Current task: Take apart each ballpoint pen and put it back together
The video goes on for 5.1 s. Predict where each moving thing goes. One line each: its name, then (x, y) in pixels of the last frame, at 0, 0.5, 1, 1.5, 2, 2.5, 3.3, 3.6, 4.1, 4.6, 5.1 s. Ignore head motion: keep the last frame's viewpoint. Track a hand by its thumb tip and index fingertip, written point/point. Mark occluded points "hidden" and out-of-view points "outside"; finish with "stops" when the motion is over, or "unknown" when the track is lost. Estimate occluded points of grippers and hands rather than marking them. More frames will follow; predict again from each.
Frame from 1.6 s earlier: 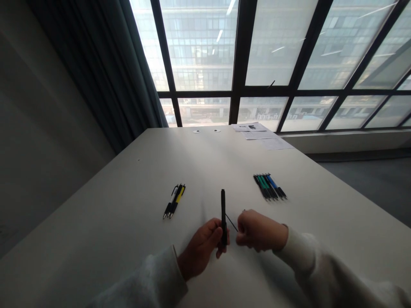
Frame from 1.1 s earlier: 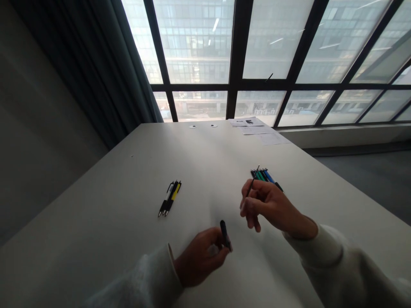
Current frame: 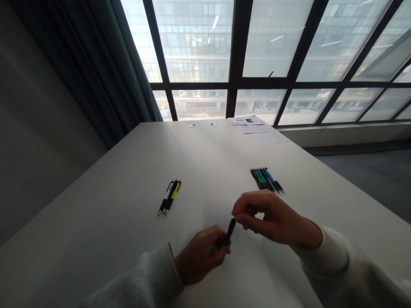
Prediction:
black ballpoint pen barrel: (230, 232) (227, 222) (227, 213) (222, 217) (217, 220) (219, 224) (227, 225) (227, 225) (228, 225) stops
small pen spring: (248, 210) (248, 210) (248, 210) (248, 210) (246, 207) (245, 204) (235, 215) (236, 215) (236, 214) (239, 212) (234, 207)
left hand: (224, 251)/(228, 252) (220, 236)/(219, 237) (213, 225)/(216, 226) (217, 227)/(221, 229) (215, 229)/(220, 229) (217, 231)/(222, 232) (222, 235)/(226, 237) stops
right hand: (238, 221)/(236, 220) (238, 214)/(237, 215) (244, 202)/(241, 206) (248, 204)/(247, 199) (250, 212)/(249, 213) (250, 209)/(247, 209) (247, 212)/(238, 209) (247, 212)/(238, 207) (244, 215)/(236, 213) (245, 213)/(241, 213) (244, 214)/(241, 215)

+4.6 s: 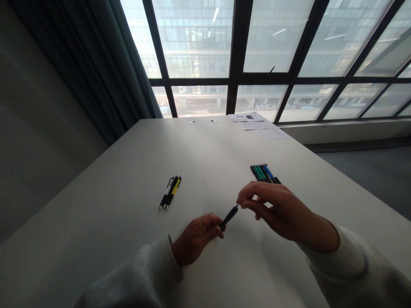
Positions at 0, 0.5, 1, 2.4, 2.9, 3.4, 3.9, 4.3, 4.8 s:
black ballpoint pen barrel: (229, 217) (229, 216) (223, 214) (231, 215) (231, 215) (225, 209) (227, 209) (222, 208) (219, 207)
small pen spring: (238, 205) (234, 201) (230, 198) hidden hidden hidden hidden hidden hidden
left hand: (222, 228)/(224, 230) (221, 228)/(223, 230) (218, 225)/(222, 226) (221, 228)/(222, 230) (220, 226)/(220, 231) (210, 212)/(212, 221) (211, 213)/(206, 223) (207, 210)/(203, 222) (204, 209)/(202, 217)
right hand: (245, 207)/(240, 206) (243, 208)/(241, 208) (244, 210)/(237, 200) (248, 205)/(241, 200) (247, 209)/(241, 206) (243, 204)/(238, 204) (243, 194)/(247, 209) (237, 202)/(245, 211) (236, 199)/(246, 211)

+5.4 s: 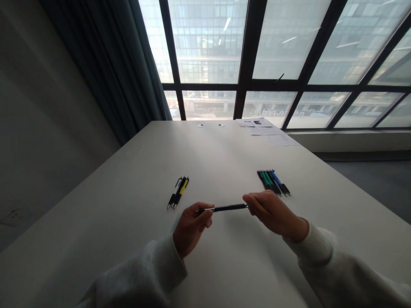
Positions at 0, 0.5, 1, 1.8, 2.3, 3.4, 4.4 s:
black ballpoint pen barrel: (225, 208) (232, 184) (227, 163) (231, 156) (234, 156) (213, 191) (210, 185)
silver pen tip cone: (247, 205) (253, 192) (262, 171) (272, 160) (278, 158) (213, 222) (214, 220)
left hand: (212, 210)/(212, 208) (203, 182)/(206, 178) (187, 152)/(196, 152) (188, 152)/(186, 149) (193, 156)/(186, 151) (218, 180)/(211, 153) (215, 172)/(204, 149)
right hand: (244, 198)/(254, 215) (267, 188)/(265, 202) (278, 156)/(268, 167) (275, 167)/(268, 165) (281, 164)/(272, 164) (211, 230)/(217, 224) (214, 227)/(218, 221)

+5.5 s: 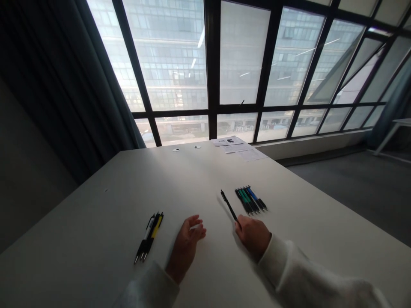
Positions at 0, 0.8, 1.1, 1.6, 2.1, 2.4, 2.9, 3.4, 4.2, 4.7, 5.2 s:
black ballpoint pen barrel: (230, 208) (237, 202) stops
left hand: (202, 222)/(198, 218) (207, 224)/(204, 225) (207, 224)/(204, 226) (208, 224)/(204, 225) (209, 227)/(205, 226) (208, 228)/(204, 226) (209, 228)/(205, 226) (210, 228)/(206, 227) (207, 228)/(204, 227) (178, 247)/(175, 246) (144, 257)/(145, 253)
right hand: (237, 223)/(239, 228) (244, 215)/(245, 220) (245, 215)/(246, 220) (246, 214)/(248, 219) (245, 215)/(248, 221) (245, 216)/(248, 220) (244, 211)/(247, 213) (246, 212)/(248, 213) (243, 211)/(248, 212) (243, 212)/(247, 215) (239, 218)/(245, 221)

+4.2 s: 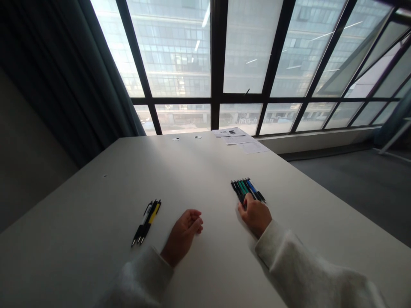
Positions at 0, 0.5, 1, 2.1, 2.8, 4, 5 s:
yellow and black ballpoint pen: (151, 222) (151, 222) (151, 222) (149, 224) (189, 223) (179, 196) (180, 196)
left hand: (203, 217)/(201, 216) (173, 233)/(171, 232) (140, 241)/(141, 237) (131, 252)/(129, 260) (157, 233)/(159, 231) (20, 232)/(49, 244) (38, 234)/(39, 224)
right hand: (241, 202)/(246, 204) (240, 203)/(245, 206) (237, 208)/(243, 212) (229, 231)/(237, 238) (207, 231)/(207, 216) (223, 194)/(218, 207) (219, 208)/(220, 198)

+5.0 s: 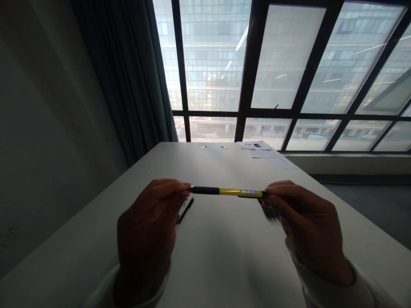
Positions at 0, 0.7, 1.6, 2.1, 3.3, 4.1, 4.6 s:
left hand: (186, 191)/(188, 187) (189, 194)/(190, 187) (193, 197)/(194, 192) (193, 195)/(194, 192) (190, 193)/(192, 189) (192, 192)/(193, 190) (193, 192)/(194, 193)
right hand: (268, 200)/(270, 193) (268, 200)/(272, 200) (268, 199)/(276, 199) (267, 198)/(276, 200) (268, 200)/(277, 195) (270, 197)/(276, 192) (270, 196)/(276, 190)

